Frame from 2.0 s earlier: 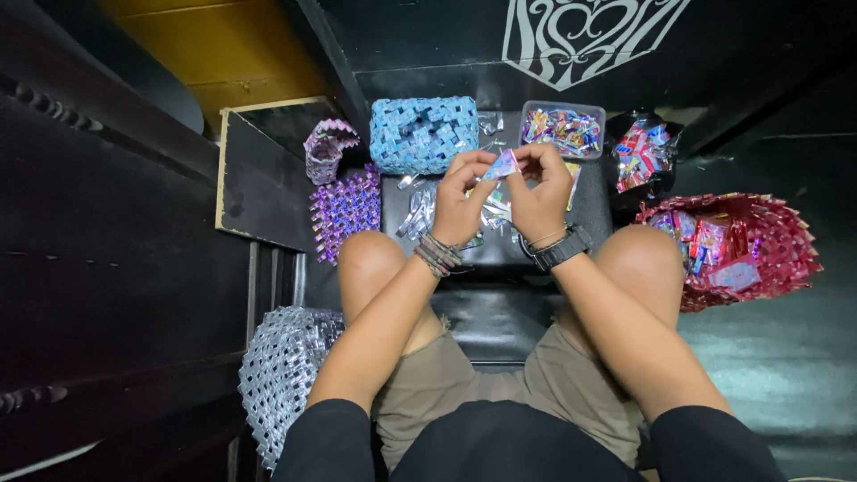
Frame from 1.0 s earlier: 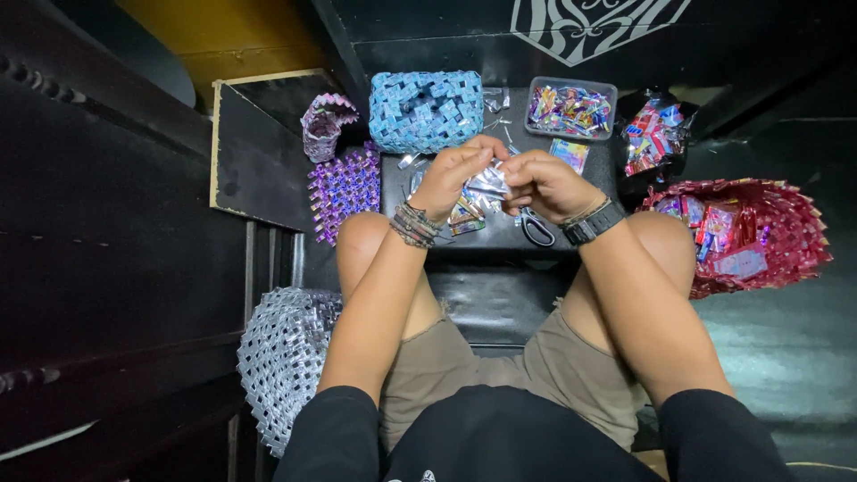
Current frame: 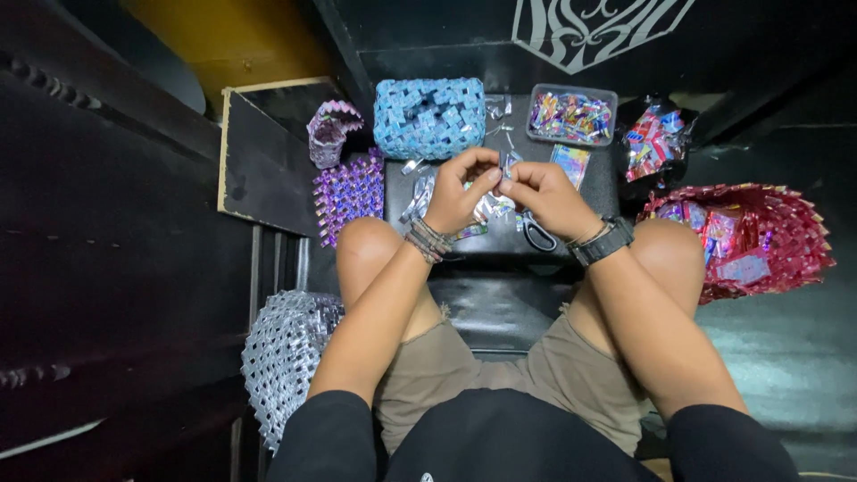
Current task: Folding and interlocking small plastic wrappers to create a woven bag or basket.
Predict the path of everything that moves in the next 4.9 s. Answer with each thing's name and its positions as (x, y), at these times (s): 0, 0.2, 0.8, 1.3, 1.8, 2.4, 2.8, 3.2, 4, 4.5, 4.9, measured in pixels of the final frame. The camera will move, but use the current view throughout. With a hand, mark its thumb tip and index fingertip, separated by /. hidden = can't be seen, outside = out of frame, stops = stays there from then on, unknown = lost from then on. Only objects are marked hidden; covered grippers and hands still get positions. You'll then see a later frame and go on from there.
small silver and purple foil wrapper: (508, 163) (509, 162) (501, 161) (498, 160) (508, 141) (500, 146) (501, 148) (494, 156) (500, 162) (513, 159) (508, 165)
left hand: (496, 170)/(502, 161) (496, 169)/(501, 160) (485, 164)/(498, 165) (476, 159)/(489, 156) (500, 157)/(488, 155) (500, 164)/(495, 169) (506, 167)/(498, 176) (487, 160)/(486, 169) (495, 167)/(490, 176) (513, 177)/(511, 178) (506, 178)/(500, 184)
right hand: (501, 187)/(510, 201) (502, 181)/(512, 197) (506, 166)/(513, 195) (509, 176)/(513, 185) (522, 156)/(516, 162) (512, 164)/(511, 159) (519, 170)/(520, 169) (541, 171)/(535, 174) (516, 173)/(517, 177) (518, 157)/(523, 169) (516, 176)/(525, 177)

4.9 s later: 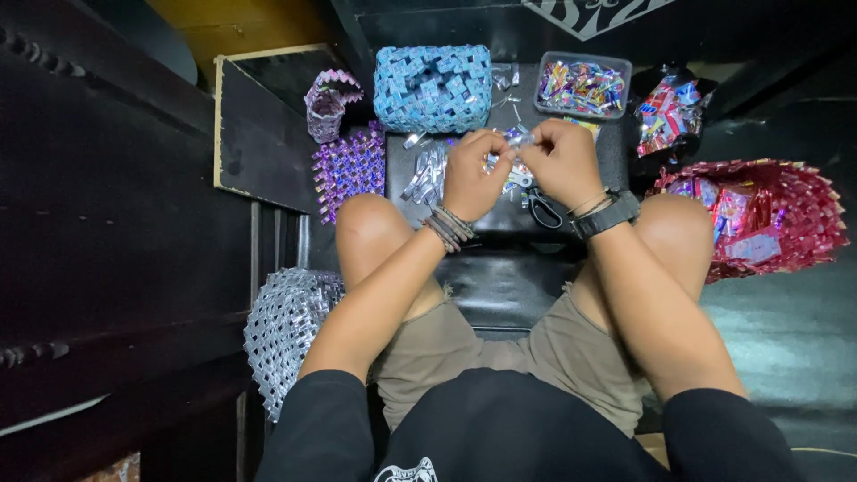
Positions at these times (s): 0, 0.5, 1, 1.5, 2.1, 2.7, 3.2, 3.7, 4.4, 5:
left hand: (514, 153)/(508, 159) (496, 129)/(499, 133) (496, 133)/(497, 132) (501, 134)/(497, 125) (500, 137)/(500, 140) (494, 134)/(500, 144) (502, 136)/(504, 138) (500, 136)/(499, 134) (495, 138)/(497, 139) (499, 142)/(491, 119)
right hand: (525, 152)/(534, 153) (516, 149)/(515, 130) (520, 138)/(516, 138) (509, 151)/(517, 148) (510, 147)/(511, 144) (508, 142)/(517, 144) (516, 145)/(522, 147) (517, 147)/(514, 143) (513, 145)/(515, 143) (520, 146)/(514, 151)

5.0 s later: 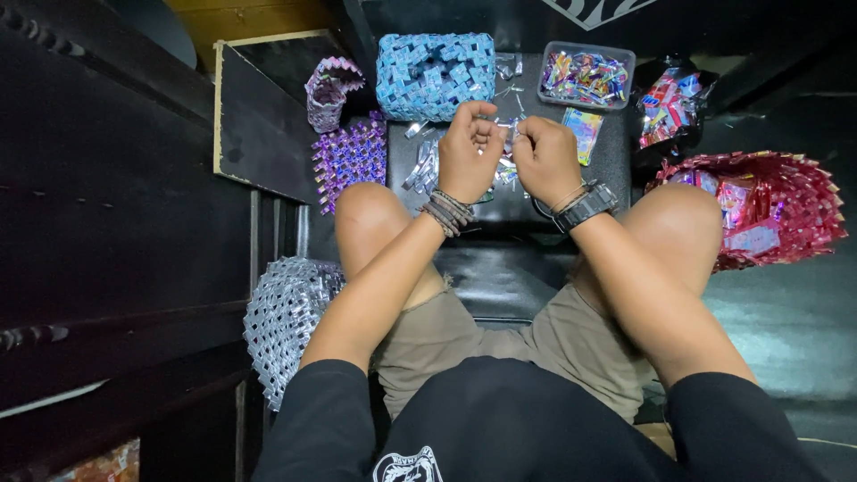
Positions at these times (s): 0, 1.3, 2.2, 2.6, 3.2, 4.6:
left hand: (501, 134)/(492, 111) (510, 134)/(493, 125) (492, 118)/(492, 136) (487, 117)/(490, 114) (484, 120)/(498, 136) (479, 113)/(491, 122)
right hand: (522, 138)/(515, 144) (524, 130)/(522, 128) (509, 138)/(509, 134) (516, 144)/(515, 140) (515, 153)/(520, 152) (518, 153)/(533, 160)

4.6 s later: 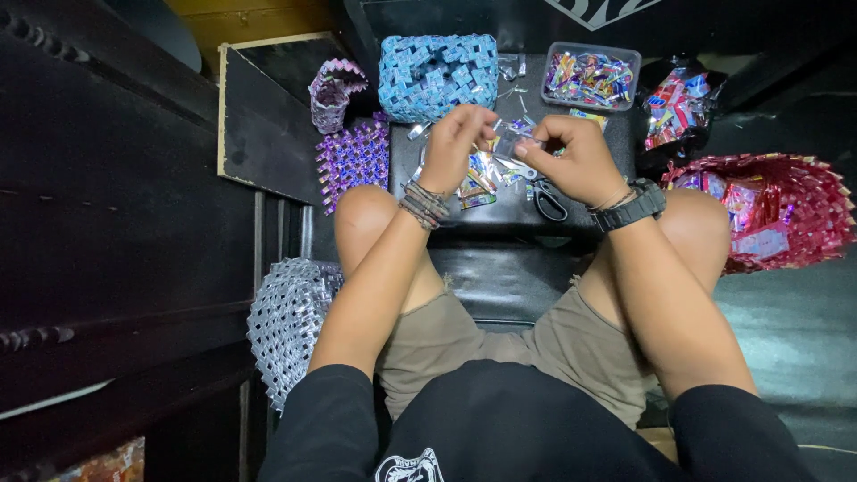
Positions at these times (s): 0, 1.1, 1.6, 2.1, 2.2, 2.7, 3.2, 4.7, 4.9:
small silver and purple foil wrapper: (510, 142) (519, 142) (511, 140) (512, 122) (513, 123) (513, 123) (514, 130) stops
left hand: (481, 110)/(494, 119) (518, 147)/(512, 141) (486, 115)/(499, 120) (512, 128)/(511, 125) (511, 127)/(510, 124) (497, 117)/(502, 114) (497, 122)/(500, 116) stops
right hand: (521, 150)/(536, 157) (519, 163)/(521, 155) (526, 152)/(529, 147) (518, 135)/(525, 99) (515, 135)/(519, 113) (531, 121)/(530, 108) (537, 124)/(531, 114) (535, 124)/(522, 106) (539, 130)/(529, 116)

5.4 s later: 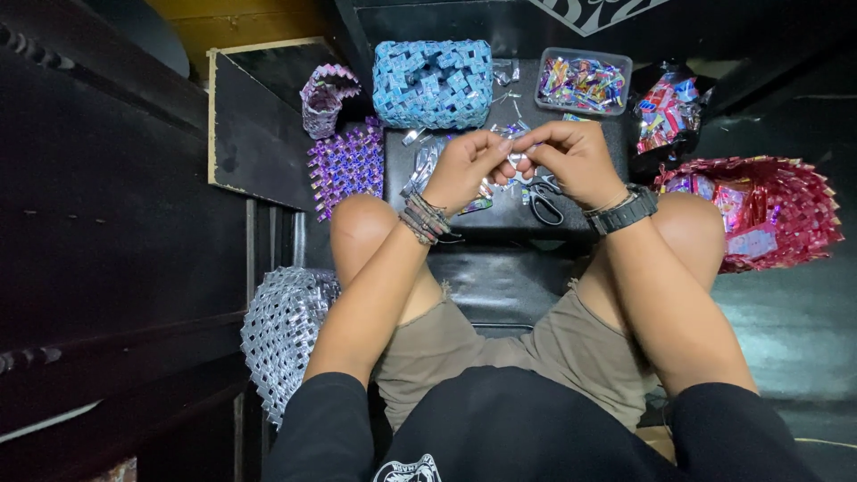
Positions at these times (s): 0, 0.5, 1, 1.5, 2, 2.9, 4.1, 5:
small silver and purple foil wrapper: (514, 151) (516, 136) (509, 142) (510, 137) stops
right hand: (531, 151)/(519, 144) (541, 135)/(520, 117) (519, 135)/(521, 138) (516, 140)/(518, 138) (525, 130)/(522, 131) (530, 128)/(524, 131) (537, 116)/(527, 131) (516, 131)/(514, 132)

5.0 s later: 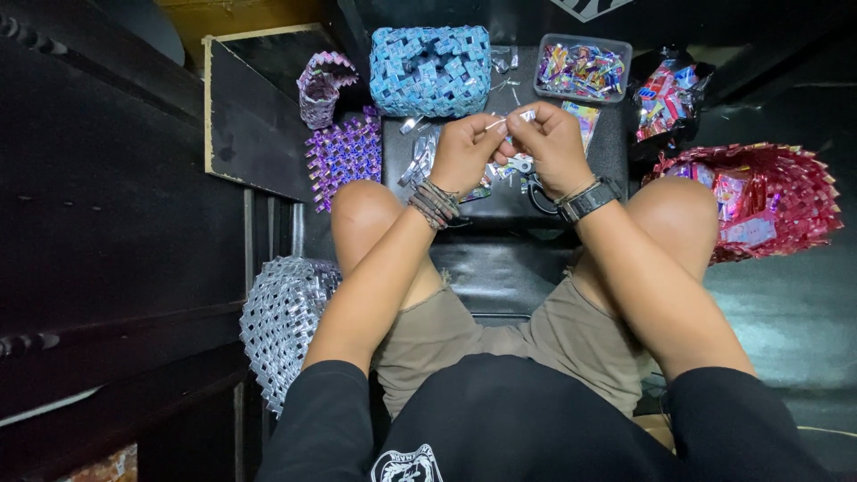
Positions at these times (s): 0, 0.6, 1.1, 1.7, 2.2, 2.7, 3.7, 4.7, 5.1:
small silver and purple foil wrapper: (509, 122) (505, 125) (509, 125) (510, 122) (513, 119) (514, 117) (516, 113) (510, 104) (515, 105)
left hand: (503, 127)/(509, 131) (503, 124)/(509, 135) (500, 122)/(507, 129) (501, 113)/(504, 121) (505, 118)/(504, 117) (505, 116)/(506, 111) (504, 112)/(505, 114) (494, 103)/(502, 101) (504, 101)/(510, 105)
right hand: (513, 118)/(512, 120) (516, 114)/(516, 121) (523, 107)/(519, 121) (529, 109)/(524, 119) (537, 103)/(524, 119) (530, 100)/(527, 110) (534, 98)/(528, 110) (529, 91)/(524, 102) (535, 89)/(522, 108)

